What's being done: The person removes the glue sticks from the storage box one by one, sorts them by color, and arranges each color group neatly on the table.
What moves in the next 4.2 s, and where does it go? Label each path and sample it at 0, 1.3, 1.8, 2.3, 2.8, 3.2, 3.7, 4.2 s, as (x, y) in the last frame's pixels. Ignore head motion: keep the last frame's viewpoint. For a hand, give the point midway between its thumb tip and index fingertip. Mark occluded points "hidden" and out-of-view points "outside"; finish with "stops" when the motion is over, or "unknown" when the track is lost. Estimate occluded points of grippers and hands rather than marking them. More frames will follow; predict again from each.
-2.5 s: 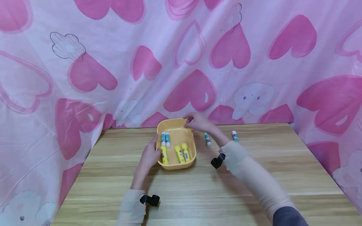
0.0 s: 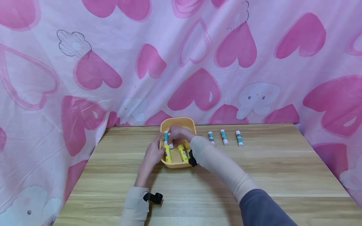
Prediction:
teal and white glue stick: (171, 140) (181, 129) (197, 125) (211, 125) (224, 127) (235, 128) (245, 133) (250, 137)
right hand: (168, 141) (179, 125) (195, 122) (210, 121) (224, 123) (234, 125) (245, 129) (250, 133)

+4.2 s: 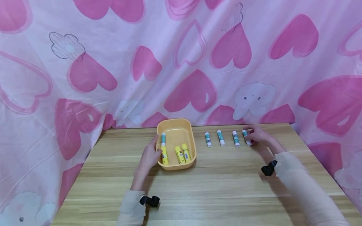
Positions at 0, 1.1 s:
right hand: (246, 134) (233, 122)

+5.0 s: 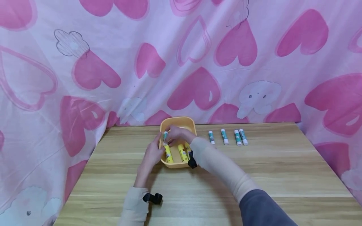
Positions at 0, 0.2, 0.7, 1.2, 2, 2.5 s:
teal and white glue stick: (166, 138) (165, 138) (169, 133) (177, 127) (199, 123) (215, 124)
right hand: (164, 138) (164, 139) (168, 132) (177, 125) (198, 121) (216, 121)

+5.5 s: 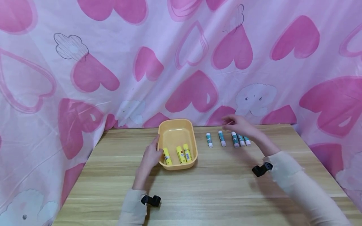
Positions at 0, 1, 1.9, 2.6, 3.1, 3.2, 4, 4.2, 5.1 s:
yellow glue stick: (187, 153) (187, 153) (187, 153) (186, 156) (180, 155) (179, 155) (182, 147) (186, 145) (205, 146)
right hand: (223, 124) (195, 132) (182, 141) (177, 148) (176, 153) (176, 153) (179, 143) (184, 141) (203, 140)

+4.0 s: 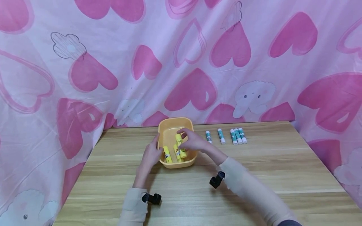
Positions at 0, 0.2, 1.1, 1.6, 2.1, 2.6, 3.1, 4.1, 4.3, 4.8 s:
yellow glue stick: (181, 146) (186, 143) (204, 144) (211, 151) (214, 153) stops
right hand: (178, 142) (183, 139) (203, 138) (209, 145) (211, 149) (212, 149) (212, 146) (200, 138) (195, 138) (183, 138)

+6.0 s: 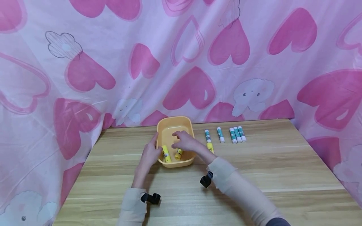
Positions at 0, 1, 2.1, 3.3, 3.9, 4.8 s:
yellow glue stick: (180, 152) (176, 152) (181, 144) (211, 142) (222, 148) (226, 154)
right hand: (172, 141) (172, 149) (178, 139) (209, 136) (221, 142) (224, 148)

